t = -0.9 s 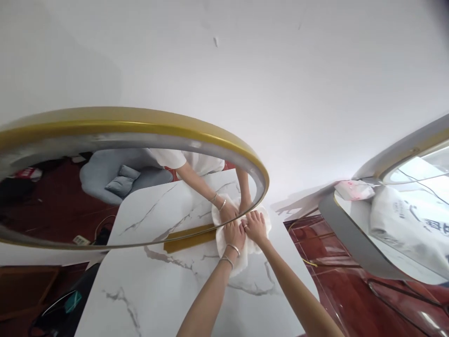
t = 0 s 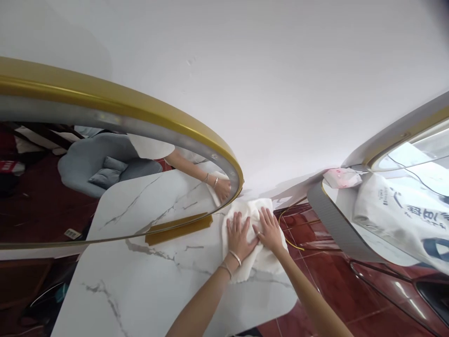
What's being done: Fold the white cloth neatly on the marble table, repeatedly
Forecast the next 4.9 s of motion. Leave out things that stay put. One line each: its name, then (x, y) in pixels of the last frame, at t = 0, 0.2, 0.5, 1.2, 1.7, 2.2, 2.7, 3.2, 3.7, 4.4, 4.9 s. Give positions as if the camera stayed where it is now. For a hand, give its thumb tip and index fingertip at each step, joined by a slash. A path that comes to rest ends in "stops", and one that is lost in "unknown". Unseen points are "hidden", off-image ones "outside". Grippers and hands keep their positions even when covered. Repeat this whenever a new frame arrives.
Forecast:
white cloth: (253, 239) (260, 264) (257, 259) (248, 234) (249, 231) (261, 276) (231, 266) (244, 270) (223, 268) (170, 300) (190, 288)
left hand: (258, 237)/(250, 218) (263, 263)/(254, 238) (246, 235)/(243, 222) (233, 212)/(237, 203) (248, 213)/(245, 199) (266, 261)/(265, 240) (205, 238)/(202, 231) (227, 242)/(223, 228) (205, 243)/(200, 228) (156, 273)/(152, 257) (178, 256)/(174, 240)
right hand: (255, 225)/(259, 210) (263, 258)/(267, 239) (258, 272)/(261, 249) (279, 232)/(280, 235) (259, 226)/(261, 214) (273, 282)/(281, 264) (240, 268)/(242, 252) (245, 277)/(244, 261) (207, 323)/(201, 285) outside/(146, 331) (177, 327)/(170, 301)

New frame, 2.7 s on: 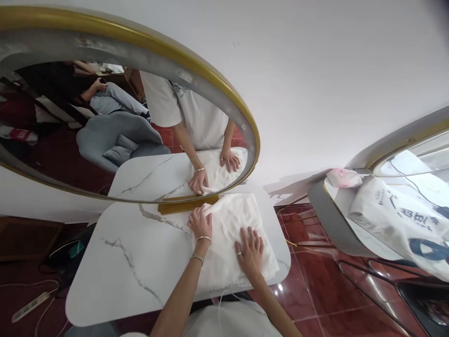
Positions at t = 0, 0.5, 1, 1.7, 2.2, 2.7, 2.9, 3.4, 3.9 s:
white cloth: (232, 241) (243, 245) (224, 241) (176, 261) (194, 253) (159, 254) (147, 253) (141, 232) (122, 269)
left hand: (210, 214)/(207, 209) (229, 221)/(227, 208) (209, 220)/(206, 206) (164, 239)/(162, 225) (185, 227)/(183, 213) (153, 224)/(154, 211) (140, 226)/(141, 214) (130, 211)/(128, 201) (98, 258)/(89, 247)
right hand: (239, 244)/(243, 229) (243, 252)/(244, 237) (206, 283)/(204, 252) (159, 309)/(155, 281) (180, 283)/(176, 261) (172, 234)/(178, 218) (159, 235)/(161, 219) (145, 213)/(151, 201) (112, 250)/(114, 233)

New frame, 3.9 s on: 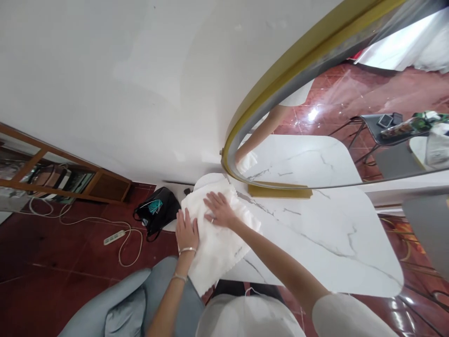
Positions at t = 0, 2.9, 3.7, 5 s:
white cloth: (216, 234) (303, 250) (298, 248) (337, 280)
left hand: (196, 219)/(186, 208) (279, 229)/(273, 215) (270, 218)/(265, 211) (307, 249)/(299, 249)

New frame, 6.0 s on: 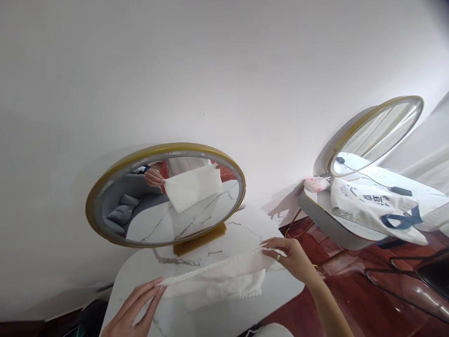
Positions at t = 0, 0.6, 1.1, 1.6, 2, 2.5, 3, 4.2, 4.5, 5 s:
white cloth: (219, 279) (225, 277) (241, 312) (229, 282) (230, 280) (229, 281) (227, 289) (231, 285) (235, 286) (237, 277)
right hand: (264, 250)/(262, 252) (269, 245)/(265, 242) (283, 234)/(281, 228) (246, 245)/(245, 240) (268, 287)/(269, 287) (272, 297)/(279, 305) (268, 322)/(279, 332) (247, 260)/(246, 255) (233, 239)/(232, 234) (229, 239)/(226, 232)

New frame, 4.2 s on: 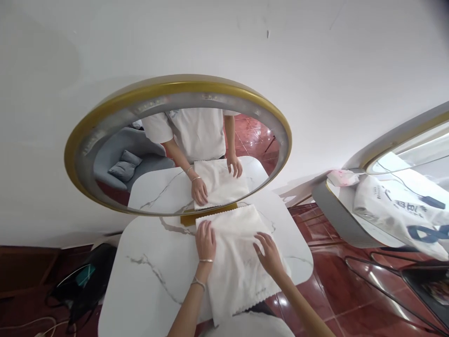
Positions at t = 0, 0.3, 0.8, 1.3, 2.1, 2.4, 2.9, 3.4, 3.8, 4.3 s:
white cloth: (237, 262) (240, 263) (243, 255) (257, 237) (270, 224) (270, 225) (277, 261) (264, 222) (280, 250) (262, 248)
left hand: (211, 229)/(211, 223) (215, 233)/(212, 220) (221, 231)/(219, 219) (240, 212)/(233, 203) (258, 196)/(254, 189) (271, 206)/(268, 195) (277, 246)/(272, 227) (261, 203)/(256, 193) (277, 233)/(273, 217) (227, 220)/(224, 217)
right hand: (257, 243)/(255, 236) (240, 218)/(240, 212) (238, 218)/(235, 211) (247, 209)/(243, 200) (269, 201)/(267, 191) (273, 216)/(273, 203) (285, 269)/(283, 247) (268, 218)/(266, 205) (283, 266)/(281, 244) (262, 262)/(260, 244)

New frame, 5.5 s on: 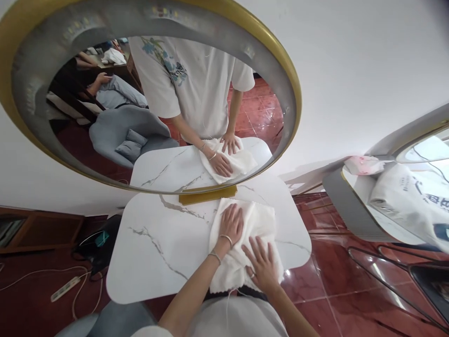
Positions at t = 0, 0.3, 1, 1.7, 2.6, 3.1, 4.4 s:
white cloth: (246, 243) (241, 234) (227, 229) (174, 253) (207, 249) (160, 260) (175, 218)
left hand: (238, 220)/(240, 209) (220, 205)/(223, 200) (219, 208)/(215, 195) (172, 253)/(165, 239) (213, 270)/(204, 249) (157, 274)/(150, 257) (169, 197)/(169, 189)
right hand: (246, 264)/(240, 246) (245, 250)/(242, 232) (230, 211)/(234, 196) (168, 240)/(166, 224) (218, 266)/(211, 251) (173, 273)/(163, 258) unknown

